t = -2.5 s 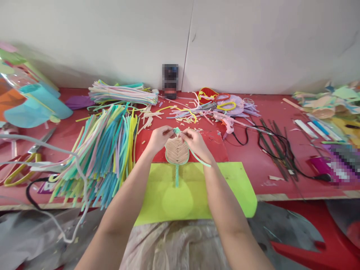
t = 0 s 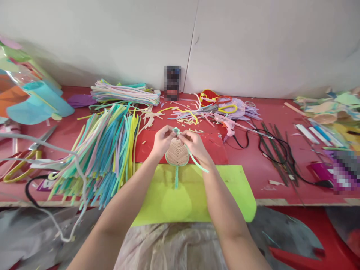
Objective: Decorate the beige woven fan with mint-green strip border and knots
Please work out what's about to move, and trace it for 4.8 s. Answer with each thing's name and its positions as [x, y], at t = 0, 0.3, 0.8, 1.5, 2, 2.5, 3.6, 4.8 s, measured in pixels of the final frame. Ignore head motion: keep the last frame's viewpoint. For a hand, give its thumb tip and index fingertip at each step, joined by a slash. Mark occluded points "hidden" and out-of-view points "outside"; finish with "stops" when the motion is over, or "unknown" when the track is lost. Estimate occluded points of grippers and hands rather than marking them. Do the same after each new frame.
mint-green knotted pipe cleaner strip: [177, 131] [178, 134] [178, 135] [179, 132] [177, 133] [175, 131] [179, 134] [181, 137]
left hand: [177, 131]/[175, 135] [178, 132]/[177, 137] [177, 131]/[176, 137] [175, 130]/[176, 137] [176, 133]/[175, 137] [173, 130]/[171, 137] [176, 130]/[176, 138] [182, 137]/[180, 142]

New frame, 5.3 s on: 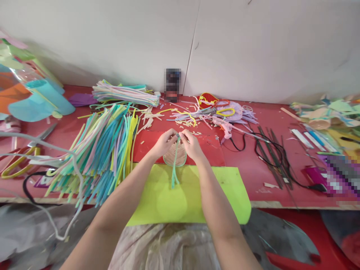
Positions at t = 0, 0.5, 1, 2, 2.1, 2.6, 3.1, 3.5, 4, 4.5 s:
mint-green knotted pipe cleaner strip: [178, 138] [181, 129] [182, 126] [177, 127] [179, 127] [173, 127] [173, 126] [171, 129] [176, 132] [178, 131]
left hand: [178, 136]/[177, 140] [166, 125]/[175, 132] [180, 139]/[179, 139] [168, 126]/[175, 124] [169, 126]/[176, 125] [172, 130]/[176, 130] [172, 129]/[175, 129] [170, 128]/[172, 131] [170, 141]/[166, 136] [173, 132]/[171, 131]
right hand: [180, 134]/[182, 141] [181, 132]/[182, 136] [187, 128]/[182, 133] [177, 135]/[176, 139] [179, 133]/[179, 137] [176, 136]/[176, 137] [178, 135]/[177, 137] [181, 134]/[179, 133] [185, 132]/[184, 132] [188, 132]/[186, 132]

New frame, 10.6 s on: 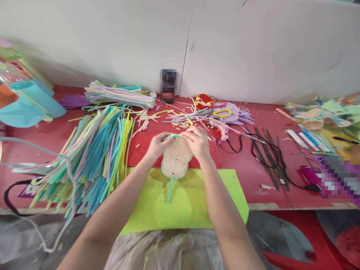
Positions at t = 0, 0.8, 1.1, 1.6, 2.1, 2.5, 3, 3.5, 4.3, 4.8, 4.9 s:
mint-green knotted pipe cleaner strip: [175, 137] [174, 135] [174, 135] [166, 134] [163, 137] [163, 136] [164, 137] stops
beige woven fan with mint-green handle: [176, 158] [175, 157] [175, 157] [171, 153] [169, 155] stops
left hand: [175, 138]/[175, 137] [172, 135]/[173, 134] [173, 135]/[174, 134] [164, 134]/[164, 134] [156, 134]/[159, 136] [156, 132]/[157, 131] [161, 139]/[161, 138] stops

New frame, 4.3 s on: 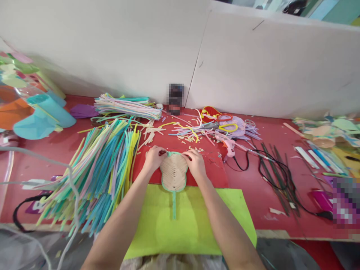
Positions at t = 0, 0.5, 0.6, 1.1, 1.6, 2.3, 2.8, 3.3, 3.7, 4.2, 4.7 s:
right hand: [184, 155]/[182, 154] [185, 154]/[183, 153] [185, 153]/[183, 152] [184, 153]/[183, 152] [183, 154]/[182, 152] [181, 153]/[181, 152] [182, 153]/[182, 153] [183, 154]/[181, 152] [183, 149]/[181, 147] [183, 146]/[180, 145] [187, 150]/[184, 147]

